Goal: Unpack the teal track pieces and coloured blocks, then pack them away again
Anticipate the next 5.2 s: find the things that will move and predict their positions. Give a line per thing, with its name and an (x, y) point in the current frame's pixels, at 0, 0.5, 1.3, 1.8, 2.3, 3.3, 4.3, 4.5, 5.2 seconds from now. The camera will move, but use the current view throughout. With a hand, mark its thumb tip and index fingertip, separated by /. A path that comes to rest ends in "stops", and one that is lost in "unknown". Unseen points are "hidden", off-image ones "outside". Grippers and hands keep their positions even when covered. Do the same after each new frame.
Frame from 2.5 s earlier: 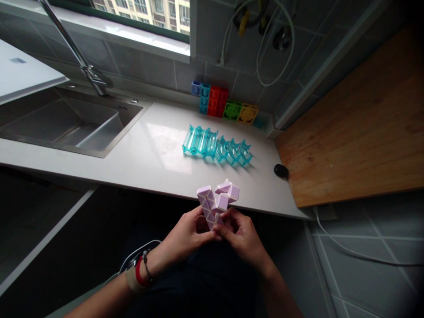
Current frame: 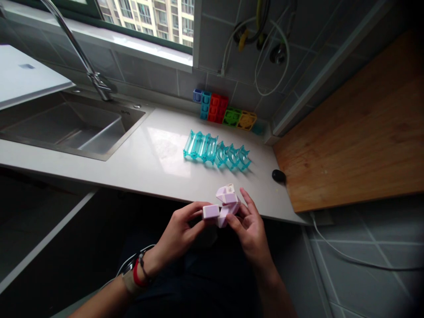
purple and white snake puzzle: (223, 208) (223, 207) (218, 219) (157, 159) (163, 122) (162, 126) stops
left hand: (212, 220)/(217, 209) (213, 224)/(217, 212) (206, 226)/(213, 217) (158, 159)/(155, 148) (170, 125)/(168, 120) (207, 239)/(220, 234) (194, 140)/(188, 136) (189, 139)/(189, 136) (201, 138)/(203, 143)
right hand: (228, 215)/(238, 190) (221, 230)/(254, 198) (233, 210)/(235, 191) (248, 191)/(246, 188) (249, 189)/(246, 192) unknown

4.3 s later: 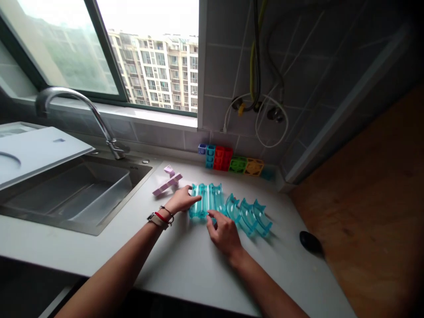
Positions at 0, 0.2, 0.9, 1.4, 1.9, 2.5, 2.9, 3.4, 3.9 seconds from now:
teal straight track: (193, 201) (193, 202) (203, 215) (190, 194) (193, 193) (193, 191) (187, 199) stops
teal straight track: hidden hidden (214, 213) (222, 205) (219, 218) (287, 202) (281, 218) stops
teal straight track: hidden hidden (203, 229) (203, 235) (192, 241) (192, 241) (193, 243) (190, 247) (195, 253)
teal straight track: hidden hidden (205, 229) (203, 235) (192, 241) (192, 241) (194, 243) (194, 246) (200, 251)
teal straight track: hidden hidden (206, 229) (203, 235) (192, 241) (192, 241) (196, 244) (196, 246) (203, 251)
left hand: (201, 198)/(194, 191) (195, 198)/(196, 193) (209, 203)/(210, 206) (189, 187)/(192, 190) (190, 193)/(192, 185) (190, 186)/(190, 184) (198, 229)/(183, 236) (198, 232)/(192, 239) (204, 230)/(198, 241)
right hand: (209, 219)/(205, 213) (211, 219)/(208, 213) (211, 218)/(210, 209) (215, 213)/(219, 211) (210, 220)/(217, 203) (275, 201)/(279, 197) (267, 211)/(271, 208) (200, 244)/(197, 241) (199, 251)/(198, 252)

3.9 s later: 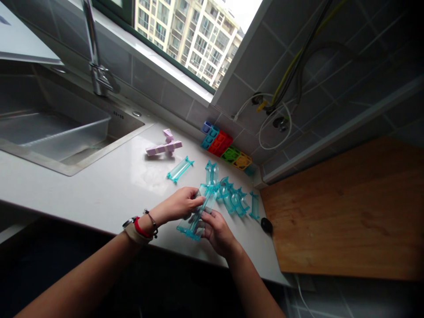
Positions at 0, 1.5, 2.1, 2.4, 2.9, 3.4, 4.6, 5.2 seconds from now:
teal straight track: (197, 213) hidden (169, 204) (151, 199) (195, 216) stops
teal straight track: (199, 213) hidden (180, 202) stops
teal S-shaped track: (211, 173) (215, 170) (230, 229) (217, 224) stops
long teal curved track: (223, 190) (223, 190) (223, 190) (223, 190) (227, 184) (236, 200) (253, 237) (253, 237)
long teal curved track: (231, 199) (231, 199) (231, 199) (231, 199) (231, 199) (231, 199) (233, 196) (237, 192)
left hand: (205, 197)/(196, 205) (207, 189)/(205, 187) (184, 198)/(172, 174) (160, 193)/(146, 177) (186, 188)/(173, 166) (242, 199)/(230, 192) (233, 239)/(227, 240) (229, 217)/(223, 208)
right hand: (201, 212)/(195, 214) (214, 169)/(219, 176) (221, 224)/(231, 232) (216, 211)/(223, 217) (223, 189)/(222, 187) (244, 218)/(238, 220) (237, 210)/(237, 206) (243, 199)/(240, 203)

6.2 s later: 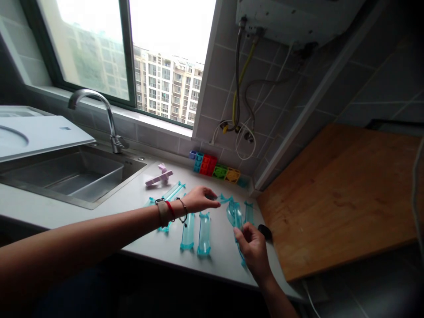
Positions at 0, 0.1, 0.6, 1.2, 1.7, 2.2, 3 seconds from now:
long teal curved track: (235, 218) (231, 227) (219, 232) (220, 235) stops
long teal curved track: (233, 212) (233, 212) (233, 212) (233, 212) (233, 230) (226, 239) (225, 232)
short teal curved track: (224, 199) (217, 191) (216, 198) stops
short teal curved track: hidden hidden hidden hidden (236, 222) (234, 218) (239, 207)
left hand: (221, 207)/(217, 202) (216, 199)/(213, 192) (216, 197)/(214, 191) (230, 208)/(239, 211) (244, 232)/(239, 224) (236, 229)/(226, 222) (242, 207)/(237, 199)
right hand: (233, 230)/(242, 242) (228, 235)/(235, 246) (219, 238)/(220, 239) (217, 253)/(215, 258) (227, 246)/(228, 243) (227, 252)/(228, 249) (226, 253)/(229, 248)

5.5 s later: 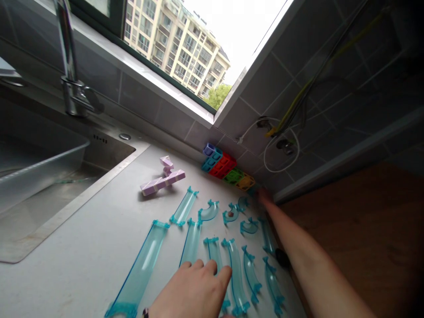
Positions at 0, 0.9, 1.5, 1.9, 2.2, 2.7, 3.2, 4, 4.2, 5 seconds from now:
small round teal piece: (256, 193) (233, 191) (214, 198) (214, 198) (214, 198) hidden hidden hidden hidden hidden
blue cube block: (209, 149) (209, 149) (209, 149) (210, 151) (208, 162) (205, 173) (198, 196) (142, 207) (141, 208) (145, 224)
teal and orange block stack: (215, 163) (215, 163) (214, 164) (214, 164) (212, 173) (206, 181) (209, 187) (206, 174) (205, 174) (223, 204)
red cube block: (231, 162) (231, 162) hidden hidden hidden hidden hidden (218, 165) (216, 165) (266, 193)
red cube block: (226, 169) (226, 169) hidden hidden hidden hidden hidden hidden hidden (239, 201)
red cube block: (221, 175) (221, 175) hidden hidden hidden hidden hidden hidden hidden (231, 213)
left hand: outside/(230, 286) outside/(230, 285) outside/(225, 282) (229, 312)/(219, 271) (227, 294)/(220, 258) (197, 214)/(191, 187) (198, 208)/(195, 189) (140, 214)/(140, 201) (143, 216)/(138, 189) (232, 242)/(217, 190)
right hand: (252, 192)/(254, 189) (235, 197)/(231, 197) (216, 158)/(218, 147) (219, 165)/(217, 153) (220, 171)/(214, 160) (220, 176)/(209, 166) (217, 186)/(201, 179) (214, 176)/(206, 162) (216, 176)/(207, 156) (248, 211)/(237, 182)

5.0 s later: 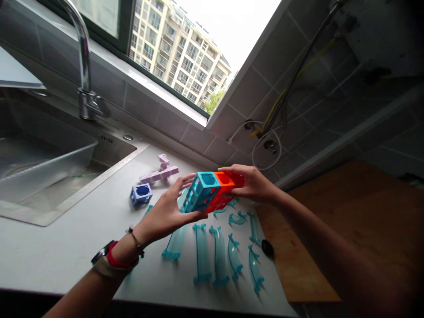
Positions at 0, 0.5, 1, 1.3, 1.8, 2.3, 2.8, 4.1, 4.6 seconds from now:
teal and orange block stack: (206, 192) (201, 209) (171, 184) (172, 185) (172, 185) (145, 171) (142, 170) (147, 173) (155, 176)
red cube block: (236, 179) (234, 187) (226, 184) (219, 189) (216, 188) (211, 187) (204, 186) stops
red cube block: (227, 194) (230, 208) (203, 178) (200, 179) (198, 177) (195, 166) (192, 170) (208, 172) (198, 178)
red cube block: (219, 205) (230, 228) (205, 193) (202, 195) (201, 194) (197, 175) (191, 174) hidden (181, 174)
left hand: (207, 215)/(200, 179) (208, 206)/(209, 193) (181, 182)/(180, 171) (181, 183)/(181, 173) (179, 183)/(180, 171) (156, 169)/(152, 158) (151, 167)/(148, 156) (156, 170)/(154, 160) (164, 175)/(161, 163)
right hand: (224, 195)/(216, 172) (236, 167)/(230, 174) (219, 180)/(224, 180) (217, 175)/(218, 175) (203, 170)/(200, 168) (197, 160)/(195, 164) (191, 165)/(197, 170) (201, 165)/(203, 164) (188, 147)/(183, 148)

